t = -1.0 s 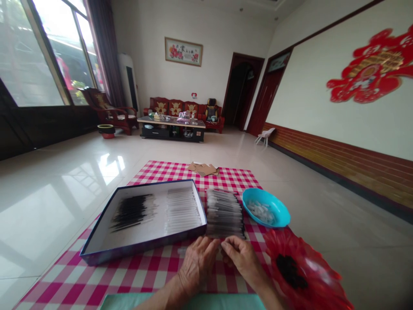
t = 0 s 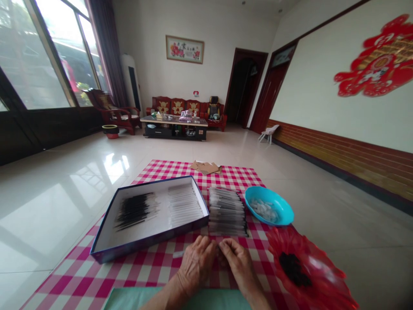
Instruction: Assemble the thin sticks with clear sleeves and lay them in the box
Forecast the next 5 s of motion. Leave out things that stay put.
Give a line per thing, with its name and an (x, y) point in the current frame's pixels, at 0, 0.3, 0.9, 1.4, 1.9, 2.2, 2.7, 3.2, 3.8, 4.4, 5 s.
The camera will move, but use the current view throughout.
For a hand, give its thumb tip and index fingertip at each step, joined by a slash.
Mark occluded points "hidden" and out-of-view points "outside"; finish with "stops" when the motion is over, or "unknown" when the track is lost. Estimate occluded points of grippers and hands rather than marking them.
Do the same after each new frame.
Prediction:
clear plastic sleeve: (197, 251) (196, 252) (196, 251) (195, 250) (187, 247) (185, 245) (188, 245) (200, 252) (197, 247) (186, 246) (183, 250)
thin black stick: hidden hidden hidden hidden hidden hidden hidden hidden (213, 248) (232, 236) (214, 245)
small black cap: hidden hidden (219, 247) (219, 246) (204, 286) (204, 283) hidden hidden hidden hidden hidden
left hand: (213, 250)/(215, 255) (213, 250)/(214, 254) (213, 248)/(214, 253) (213, 247)/(214, 252) (205, 240)/(207, 243) (203, 236)/(204, 239) (206, 240)/(208, 241) (216, 251)/(219, 247) (213, 251)/(217, 249) (208, 242)/(212, 241) (207, 249)/(206, 254)
right hand: (221, 242)/(220, 248) (220, 247)/(219, 245) (220, 247)/(218, 243) (221, 247)/(218, 241) (219, 258)/(213, 252) (208, 290)/(203, 290) (260, 243)/(256, 238) (237, 243)/(231, 236) (220, 253)/(219, 248) (259, 236)/(258, 236) (235, 240)/(232, 237)

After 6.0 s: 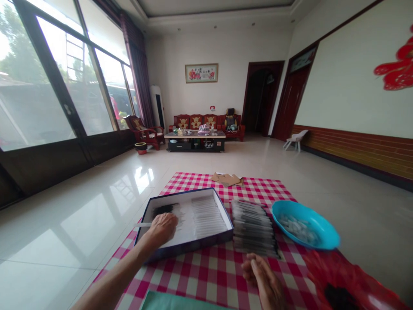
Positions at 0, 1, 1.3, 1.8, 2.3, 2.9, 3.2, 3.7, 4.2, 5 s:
clear plastic sleeve: (154, 225) (244, 271) (234, 265) (237, 266) (240, 269) (238, 266) (241, 267) (243, 265) (243, 272) (241, 269)
small clear cap: hidden hidden hidden hidden hidden hidden hidden (255, 257) (254, 264) (252, 266)
left hand: (174, 225)/(174, 229) (237, 299)/(251, 306) (227, 269)/(230, 269) (242, 266)/(239, 271) (248, 266)/(242, 286) (237, 267)/(242, 264) (247, 266)/(244, 282) (246, 267)/(249, 275) (251, 270)/(248, 287) (241, 269)/(244, 276)
right hand: (253, 260)/(247, 258) (256, 261)/(253, 259) (254, 260)/(254, 262) (255, 260)/(253, 261) (255, 261)/(252, 267) (252, 257)/(247, 254) (255, 259)/(248, 257) (256, 256)/(248, 250) (257, 259)/(248, 257) (256, 260)/(250, 256)

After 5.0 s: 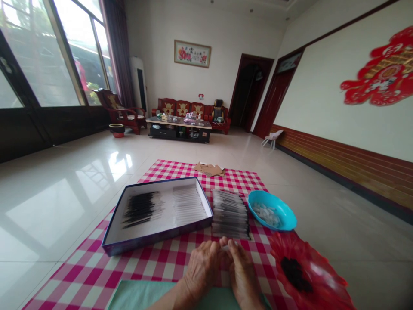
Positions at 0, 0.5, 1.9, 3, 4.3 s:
clear plastic sleeve: (217, 251) (222, 260) (217, 251) (188, 211) hidden
small clear cap: (228, 248) (235, 249) (264, 211) hidden hidden
left hand: (218, 251)/(219, 257) (225, 259)/(219, 264) (222, 251)/(222, 254) (195, 216)/(197, 216) (214, 239)/(217, 238)
right hand: (231, 243)/(226, 240) (234, 249)/(230, 247) (264, 209)/(267, 210) (227, 253)/(225, 246) (232, 240)/(227, 233)

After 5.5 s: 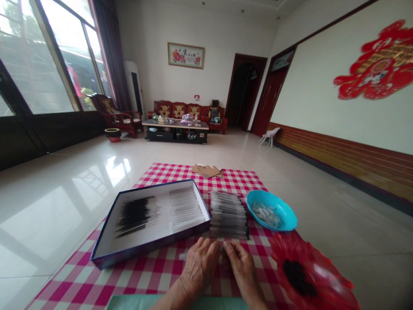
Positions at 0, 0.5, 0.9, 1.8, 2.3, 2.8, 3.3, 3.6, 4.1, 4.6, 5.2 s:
left hand: (216, 249)/(219, 252) (215, 251)/(216, 256) stops
right hand: (226, 242)/(225, 250) (225, 245)/(222, 246) (224, 244)/(221, 249) (223, 244)/(219, 245) (222, 244)/(219, 247) (221, 244)/(219, 248) (221, 244)/(219, 250) (223, 244)/(219, 245) (223, 248)/(220, 246) (245, 244)/(238, 236) (257, 245)/(251, 239)

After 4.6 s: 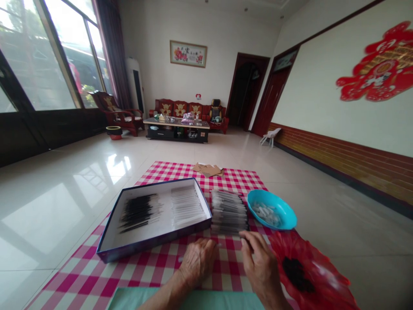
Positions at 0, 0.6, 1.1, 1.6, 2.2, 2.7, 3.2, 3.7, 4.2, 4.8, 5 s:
clear plastic sleeve: (199, 252) (201, 251) (202, 252) (199, 249) (182, 235) (127, 220) (152, 226) (218, 257) (214, 242) (213, 246) (214, 247)
thin black stick: hidden hidden (219, 249) (232, 243) (195, 233) (139, 217) hidden hidden hidden hidden hidden
left hand: (214, 249)/(214, 256) (216, 249)/(216, 253) (219, 250)/(218, 256) (213, 246)/(218, 242) (195, 234)/(197, 236) (138, 223)/(141, 224) (171, 224)/(167, 227) (235, 265)/(234, 263) (208, 232)/(211, 238) (222, 248)/(222, 256) (221, 248)/(220, 254)
right hand: (246, 241)/(240, 234) (258, 242)/(252, 237) (227, 245)/(227, 250) (254, 235)/(250, 236) (235, 241)/(232, 237) (231, 242)/(226, 241) (229, 242)/(224, 240) (228, 245)/(221, 243) (228, 245)/(223, 244) (229, 242)/(227, 246) (230, 241)/(228, 242)

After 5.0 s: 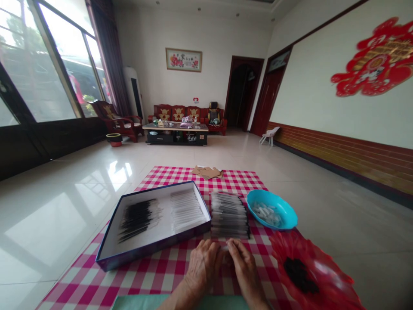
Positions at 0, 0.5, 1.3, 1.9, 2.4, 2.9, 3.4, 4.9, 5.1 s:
clear plastic sleeve: (214, 250) (214, 248) (216, 248) (217, 253) (217, 248) (218, 255) (220, 250) (210, 255) (209, 258)
left hand: (220, 251)/(220, 257) (219, 250)/(218, 256) (218, 248)/(219, 253) (223, 250)/(218, 260) (216, 249)/(218, 253) (224, 253)/(218, 263) (222, 252)/(224, 252) (211, 254)/(210, 260) (210, 253)/(210, 257)
right hand: (229, 243)/(227, 245) (229, 241)/(226, 245) (229, 241)/(224, 244) (230, 243)/(223, 243) (228, 243)/(223, 241) (230, 244)/(224, 245) (227, 244)/(222, 242) (234, 247)/(230, 241) (229, 265)/(224, 258)

